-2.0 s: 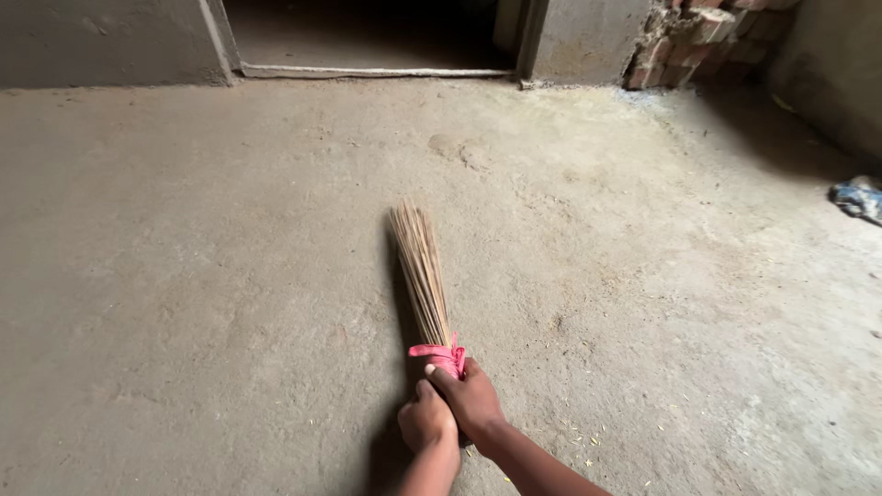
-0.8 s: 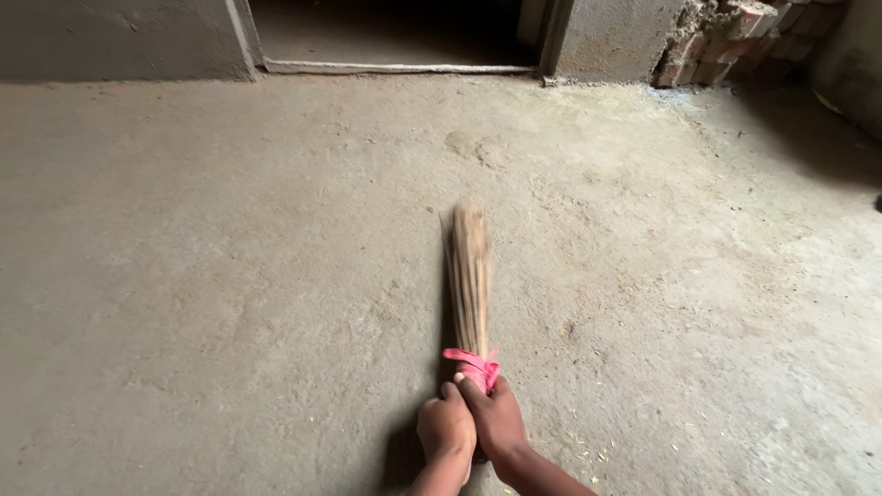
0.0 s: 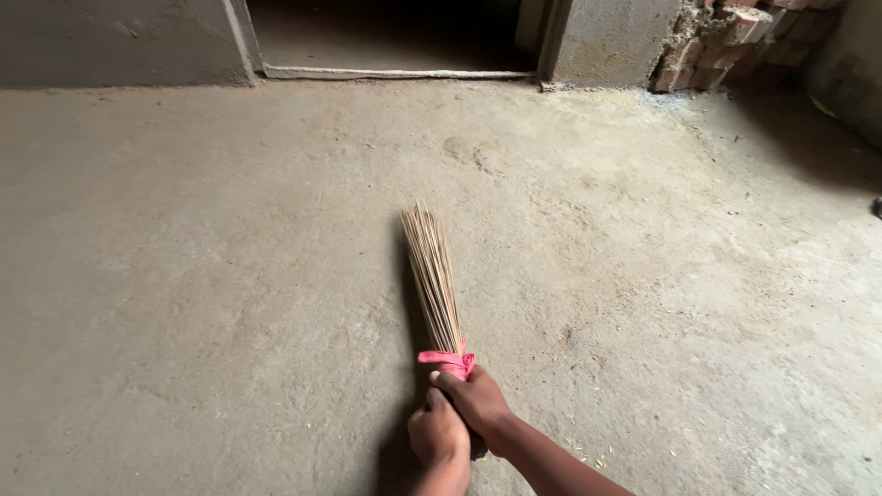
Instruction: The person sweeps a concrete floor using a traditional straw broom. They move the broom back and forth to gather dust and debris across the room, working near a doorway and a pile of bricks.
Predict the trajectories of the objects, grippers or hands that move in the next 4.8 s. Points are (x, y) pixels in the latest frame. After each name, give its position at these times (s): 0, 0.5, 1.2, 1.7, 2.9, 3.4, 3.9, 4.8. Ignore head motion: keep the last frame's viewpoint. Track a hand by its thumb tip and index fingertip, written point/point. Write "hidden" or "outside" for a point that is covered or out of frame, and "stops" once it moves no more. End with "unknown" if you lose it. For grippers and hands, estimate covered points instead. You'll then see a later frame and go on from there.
straw broom with pink binding: (442, 322) (555, 335) (537, 337) (524, 341) (557, 359) (609, 351) (560, 369) (561, 366)
left hand: (432, 385)/(447, 402) (521, 389)/(527, 416) (523, 401)/(533, 425) (529, 413)/(545, 428) (567, 433)/(587, 444) (587, 425)/(588, 449) (568, 446)/(585, 473) (563, 443)/(576, 468)
right hand: (437, 375)/(445, 380) (536, 382)/(531, 395) (534, 390)/(536, 397) (537, 421)/(542, 401) (582, 425)/(590, 422) (606, 415)/(605, 416) (579, 435)/(587, 432) (577, 438)/(590, 435)

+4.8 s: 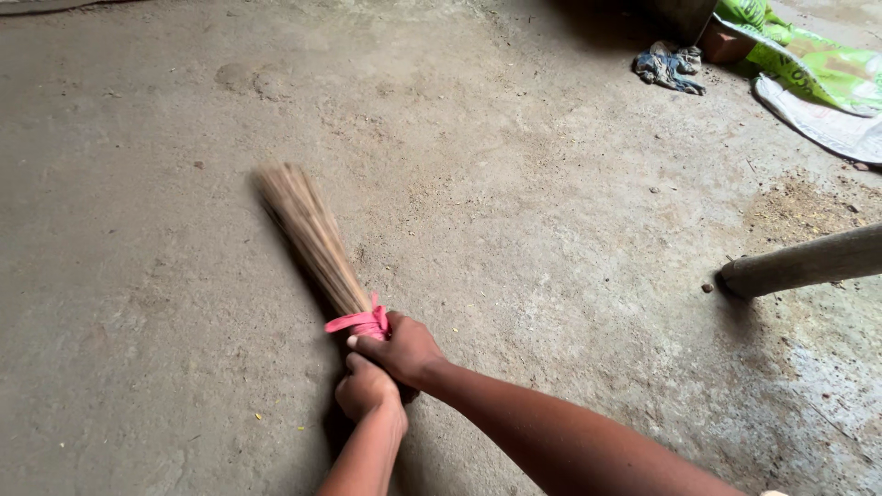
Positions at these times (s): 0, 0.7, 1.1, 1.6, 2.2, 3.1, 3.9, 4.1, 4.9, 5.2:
straw broom with pink binding: (340, 282) (310, 226) (326, 233) (382, 218) (379, 245) (364, 270) (395, 287) (441, 277) (425, 282) (508, 270)
left hand: (351, 352)/(375, 368) (303, 279)/(326, 292) (323, 280)/(336, 302) (350, 288)/(367, 296) (371, 302)/(387, 323) (364, 335)/(381, 358) (401, 353)/(420, 378) (430, 346)/(443, 369) (430, 352)/(447, 376) (468, 329)/(474, 354)
right hand: (353, 344)/(379, 337) (321, 284)/(332, 273) (338, 279)/(342, 277) (361, 286)/(371, 275) (383, 299)/(391, 291) (376, 331)/(385, 318) (415, 357)/(427, 338) (448, 342)/(453, 331) (444, 355)/(459, 329) (483, 332)/(498, 329)

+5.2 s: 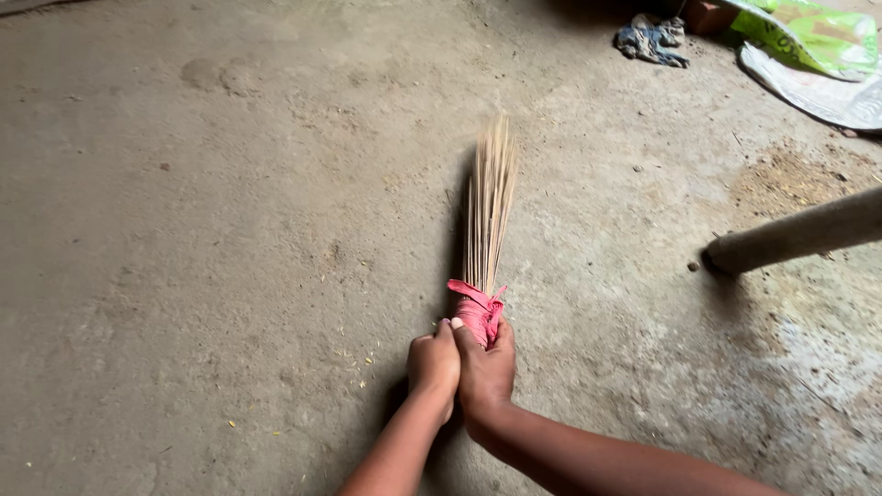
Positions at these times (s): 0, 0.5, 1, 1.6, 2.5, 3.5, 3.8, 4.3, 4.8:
straw broom with pink binding: (482, 256) (263, 258) (358, 243) (273, 208) (295, 174) (337, 154) (313, 175) (326, 172) (323, 165)
left hand: (445, 319)/(454, 343) (274, 328)/(303, 349) (329, 308)/(337, 334) (278, 262)/(307, 290) (307, 214)/(334, 211) (341, 203)/(354, 230) (325, 216)/(344, 246) (336, 212)/(358, 241) (324, 206)/(341, 225)
right hand: (457, 321)/(474, 318) (284, 329)/(304, 297) (344, 305)/(355, 300) (288, 262)/(298, 247) (317, 213)/(323, 207) (351, 211)/(351, 215) (327, 216)/(331, 223) (344, 213)/(345, 225) (333, 214)/(336, 228)

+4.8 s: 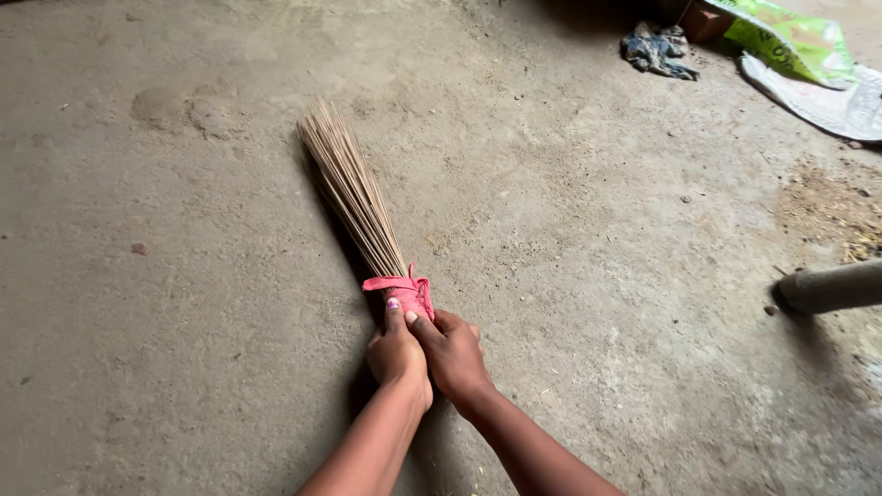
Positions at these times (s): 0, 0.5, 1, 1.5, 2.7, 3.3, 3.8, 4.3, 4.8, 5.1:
straw broom with pink binding: (382, 249) (324, 245) (398, 209) (319, 219) (396, 197) (377, 161) (418, 177) (362, 170) (385, 183) (405, 180)
left hand: (392, 301)/(403, 313) (344, 305)/(360, 319) (392, 261)/(412, 285) (341, 279)/(358, 284) (406, 247)/(419, 272) (383, 219)/(392, 237) (409, 218)/(414, 239) (350, 232)/(367, 253) (380, 226)/(390, 255) (393, 226)/(399, 255)
right hand: (413, 316)/(411, 326) (366, 311)/(367, 311) (415, 262)/(414, 269) (364, 269)/(367, 255) (432, 244)/(421, 249) (399, 221)/(396, 221) (425, 223)/(414, 230) (362, 225)/(361, 234) (393, 225)/(387, 240) (407, 225)/(405, 238)

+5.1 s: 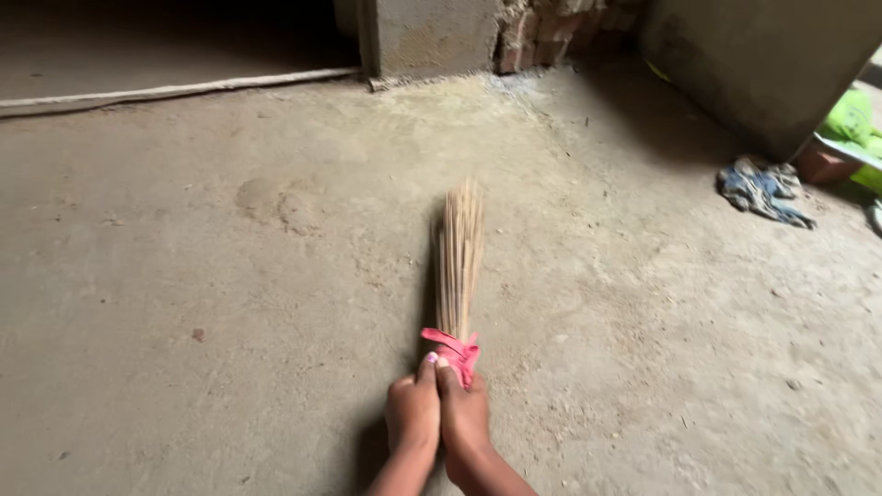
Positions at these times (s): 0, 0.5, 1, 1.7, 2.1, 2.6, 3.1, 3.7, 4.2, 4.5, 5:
straw broom with pink binding: (455, 306) (395, 295) (487, 289) (471, 291) (435, 273) (480, 284) (415, 275) (529, 251) (427, 261) (491, 261) (458, 244)
left hand: (432, 355)/(434, 386) (395, 348)/(410, 370) (457, 341)/(458, 374) (455, 344)/(457, 366) (425, 341)/(436, 355) (454, 336)/(456, 367) (415, 331)/(422, 348) (515, 293)/(511, 300) (444, 303)/(451, 307) (487, 302)/(495, 315) (453, 297)/(464, 307)
right hand: (446, 362)/(442, 372) (408, 347)/(406, 354) (469, 342)/(459, 351) (469, 342)/(470, 351) (450, 331)/(459, 327) (473, 330)/(470, 345) (440, 315)/(439, 317) (534, 287)/(524, 302) (454, 294)/(455, 300) (500, 303)/(495, 314) (464, 292)/(468, 295)

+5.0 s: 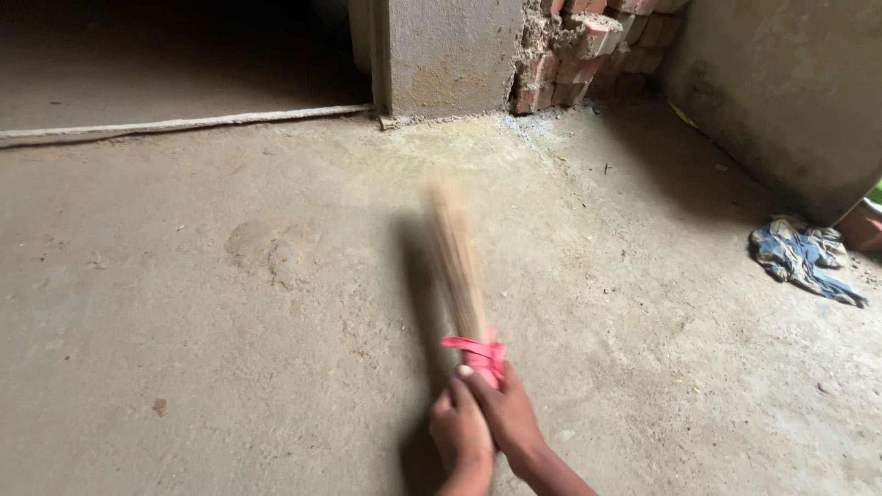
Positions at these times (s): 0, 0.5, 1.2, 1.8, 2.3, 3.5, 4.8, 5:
straw broom with pink binding: (466, 310) (496, 335) (417, 345) (487, 324) (382, 339) (354, 333) (463, 327) (486, 324)
left hand: (456, 372)/(469, 380) (471, 376)/(478, 395) (418, 413)/(437, 393) (471, 393)/(479, 394) (390, 393)/(393, 390) (357, 380)/(368, 405) (443, 377)/(448, 403) (453, 379)/(456, 395)
right hand: (468, 369)/(474, 367) (486, 379)/(477, 391) (434, 396)/(439, 392) (480, 377)/(483, 372) (404, 385)/(405, 384) (372, 382)/(377, 393) (460, 375)/(455, 392) (469, 375)/(469, 388)

